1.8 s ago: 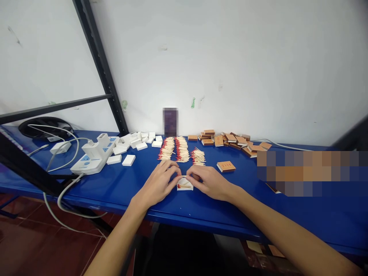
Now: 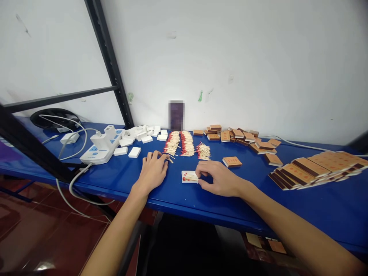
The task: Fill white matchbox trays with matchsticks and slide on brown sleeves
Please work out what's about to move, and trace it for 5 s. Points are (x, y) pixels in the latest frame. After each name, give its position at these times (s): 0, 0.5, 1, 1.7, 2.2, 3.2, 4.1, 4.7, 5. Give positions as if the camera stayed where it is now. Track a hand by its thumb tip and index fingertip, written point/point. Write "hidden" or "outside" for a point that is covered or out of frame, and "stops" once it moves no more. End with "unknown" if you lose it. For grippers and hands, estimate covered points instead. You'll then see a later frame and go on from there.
white matchbox tray: (190, 177) (188, 178) (191, 170) (190, 177) stops
left hand: (167, 161)/(169, 158) (167, 161)/(168, 162) (164, 160)/(166, 162) (172, 161)/(173, 164) (165, 158)/(168, 158) (173, 161)/(174, 164) (171, 163)/(172, 164) (184, 167)/(185, 171) (184, 167)/(188, 166)
right hand: (201, 180)/(203, 182) (197, 177)/(196, 178) (197, 174)/(190, 166) (193, 172)/(192, 165) (195, 172)/(199, 176) (194, 170)/(195, 174) (194, 170)/(192, 171) (195, 172)/(191, 167) (209, 157)/(208, 158)

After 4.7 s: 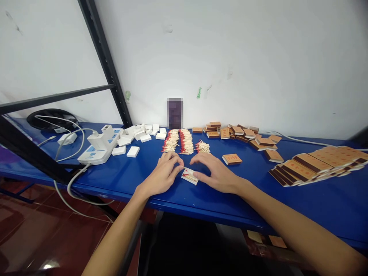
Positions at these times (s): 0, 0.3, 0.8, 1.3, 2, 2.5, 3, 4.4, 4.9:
left hand: (183, 165)/(184, 170) (183, 165)/(188, 164) (167, 160)/(169, 155) (176, 157)/(174, 161) (168, 154)/(169, 154) (170, 155)/(171, 156) (182, 153)/(179, 154) (171, 155)/(169, 154) (168, 155)/(166, 156)
right hand: (194, 170)/(191, 165) (208, 155)/(207, 155) (207, 157)/(207, 160) (195, 167)/(197, 171) (205, 159)/(201, 158) (205, 157)/(204, 161) (200, 162)/(201, 166) (198, 166)/(199, 169) (194, 162)/(186, 162)

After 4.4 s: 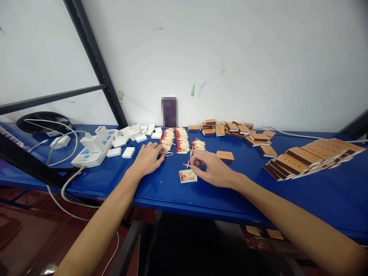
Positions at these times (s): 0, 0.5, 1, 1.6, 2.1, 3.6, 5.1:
red-tipped matchstick: (189, 163) (184, 163) (191, 153) hidden hidden hidden hidden
left hand: (167, 154)/(165, 154) (164, 155)/(162, 156) (182, 163)/(180, 166) (183, 171)/(181, 172) (186, 172)/(181, 175) (188, 184)/(180, 175) (167, 157)/(167, 159)
right hand: (194, 165)/(194, 167) (190, 161)/(182, 161) (194, 154)/(192, 157) (190, 172)/(190, 174) (192, 180)/(190, 175) (189, 173)/(191, 176) (197, 156)/(192, 155)

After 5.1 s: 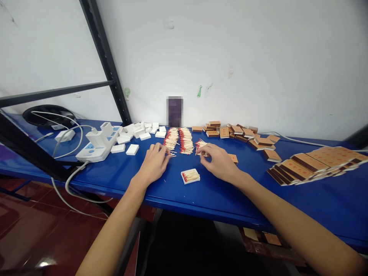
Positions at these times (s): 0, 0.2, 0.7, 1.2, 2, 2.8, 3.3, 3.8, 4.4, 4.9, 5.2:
red-tipped matchstick: hidden hidden hidden hidden (169, 156) (186, 169) hidden hidden hidden hidden hidden
red-tipped matchstick: hidden hidden hidden hidden (201, 160) (200, 159) (192, 168) hidden hidden hidden hidden
left hand: (171, 156)/(170, 157) (191, 170)/(188, 171) (191, 153)/(187, 152) (187, 152)/(186, 155) (166, 156)/(163, 156) (182, 167)/(180, 170) unknown
right hand: (201, 156)/(196, 155) (199, 153)/(195, 151) (199, 151)/(196, 152) (198, 168)/(197, 167) (208, 159)/(209, 163) (204, 158)/(206, 161) (198, 166)/(199, 171) (193, 171)/(190, 172) (203, 155)/(199, 156) (203, 159)/(204, 164) (199, 166)/(199, 171)

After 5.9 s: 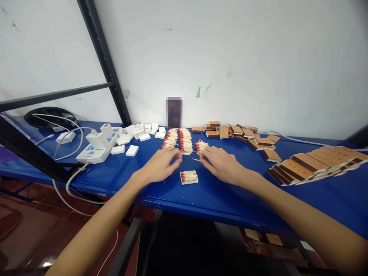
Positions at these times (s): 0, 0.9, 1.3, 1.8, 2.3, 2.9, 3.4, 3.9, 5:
left hand: (180, 161)/(180, 163) (186, 167)/(183, 170) (171, 153)/(171, 153) (175, 155)/(174, 158) (183, 153)/(183, 153) (187, 150)/(184, 150) (195, 157)/(191, 156) (191, 156)/(188, 156) (188, 176)/(186, 177)
right hand: (201, 160)/(203, 164) (207, 156)/(208, 157) (203, 159)/(205, 163) (205, 152)/(205, 154) (203, 153)/(205, 155) (201, 159)/(202, 163) (207, 155)/(208, 156) (196, 171)/(198, 175) (193, 170)/(192, 174)

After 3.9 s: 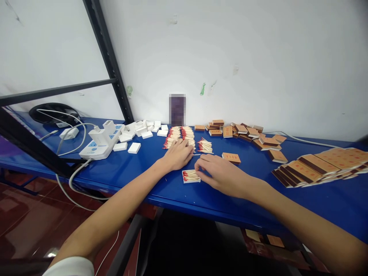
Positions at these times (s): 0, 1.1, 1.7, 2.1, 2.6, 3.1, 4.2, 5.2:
brown matchbox sleeve: (231, 158) (231, 158) (231, 158) (231, 158) (231, 158) (230, 159) (210, 178) (203, 178)
left hand: (194, 154)/(191, 154) (191, 175)/(188, 175) (190, 182)/(192, 168) (189, 182)/(193, 175) (188, 180)/(196, 173) (189, 183)/(202, 173) (188, 180)/(200, 175) (184, 183)/(186, 170)
right hand: (199, 170)/(200, 174) (196, 168)/(195, 172) (197, 174)/(191, 169) (199, 167)/(194, 169) (201, 166)/(193, 167) (231, 164)/(224, 157) (206, 184)/(205, 175) (200, 184)/(199, 175)

